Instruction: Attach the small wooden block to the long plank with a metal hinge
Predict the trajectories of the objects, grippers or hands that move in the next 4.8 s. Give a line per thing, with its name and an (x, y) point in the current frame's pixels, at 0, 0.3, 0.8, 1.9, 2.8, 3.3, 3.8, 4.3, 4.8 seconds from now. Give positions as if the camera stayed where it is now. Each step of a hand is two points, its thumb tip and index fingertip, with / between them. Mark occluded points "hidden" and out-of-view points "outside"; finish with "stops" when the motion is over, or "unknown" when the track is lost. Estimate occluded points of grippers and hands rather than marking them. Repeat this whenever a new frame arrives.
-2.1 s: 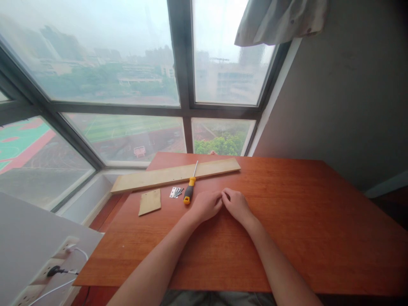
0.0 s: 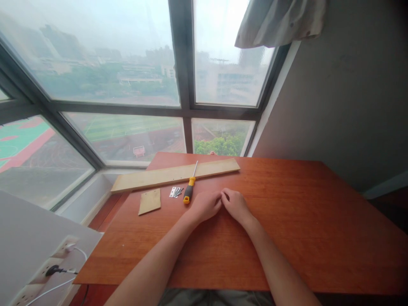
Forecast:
yellow and black screwdriver: (191, 186) (191, 186) (191, 186) (192, 181) (219, 188) (225, 187) (231, 184) stops
long wooden plank: (177, 174) (177, 174) (177, 174) (177, 174) (177, 174) (177, 174) (177, 174) (181, 173) (210, 176)
left hand: (221, 200)/(221, 202) (221, 201)/(221, 202) (221, 200)/(221, 202) (193, 183)/(188, 185) (220, 187)/(219, 190) (219, 194)/(226, 190) (186, 177)/(183, 170) (175, 175)/(172, 169) (203, 178)/(199, 170)
right hand: (223, 194)/(222, 200) (223, 194)/(222, 200) (223, 193)/(222, 200) (222, 195)/(221, 200) (220, 189)/(216, 195) (222, 187)/(221, 191) (227, 185)/(229, 190) stops

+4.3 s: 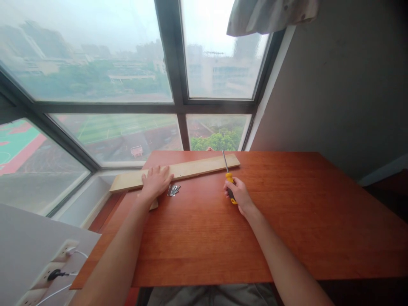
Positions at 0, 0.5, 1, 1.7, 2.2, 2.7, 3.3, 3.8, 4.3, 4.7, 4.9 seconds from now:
yellow and black screwdriver: (229, 180) (229, 180) (230, 180) (232, 178) (233, 178) (231, 178) (228, 178) (222, 188) (221, 190) (226, 185) (230, 183)
long wooden plank: (177, 171) (207, 173) (221, 176) (222, 176) (226, 176) stops
small wooden block: (152, 203) (152, 203) (152, 203) (152, 203) (152, 203) hidden hidden (190, 202) (199, 203) (207, 201) (211, 198)
metal hinge: (171, 190) (171, 190) (171, 190) (171, 190) (171, 190) (171, 190) (186, 192) (208, 196) (218, 197) hidden hidden
bunch of metal screws: (176, 190) (176, 190) (176, 190) (176, 190) (176, 190) (176, 190) (193, 196) (220, 204) hidden hidden hidden
left hand: (171, 174)/(168, 167) (199, 175)/(196, 168) (212, 179)/(207, 170) (214, 179)/(208, 170) (206, 173)/(205, 166) (164, 195)/(167, 190) (182, 203)/(191, 196) (205, 206)/(213, 200) (224, 215)/(224, 200) (228, 208)/(230, 200) (231, 204)/(233, 196)
right hand: (225, 180)/(227, 184) (225, 180)/(227, 184) (225, 180)/(228, 183) (227, 179)/(230, 182) (228, 179)/(232, 182) (226, 180)/(229, 183) (225, 182)/(226, 183) (221, 194)/(223, 193) (223, 197)/(224, 198) (227, 192)/(228, 192) (231, 189)/(232, 189)

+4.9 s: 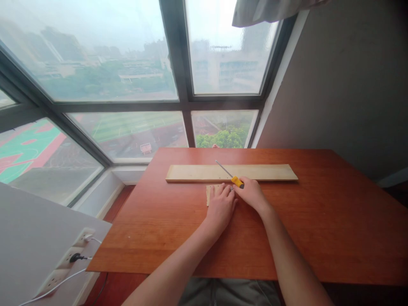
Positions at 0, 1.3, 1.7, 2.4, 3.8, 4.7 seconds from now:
small wooden block: (214, 194) (203, 190) stops
left hand: (235, 201)/(237, 193) (215, 196)/(220, 189) (218, 199)/(224, 196) (217, 195)/(220, 192) (225, 199)/(225, 202) (221, 192)/(219, 195)

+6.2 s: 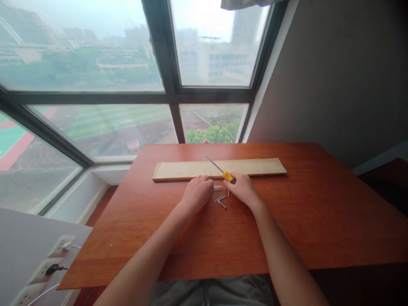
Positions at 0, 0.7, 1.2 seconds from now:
metal hinge: (217, 188) (216, 175) (216, 183)
left hand: (211, 187)/(210, 190) (210, 178)/(210, 182) (211, 181)/(212, 183)

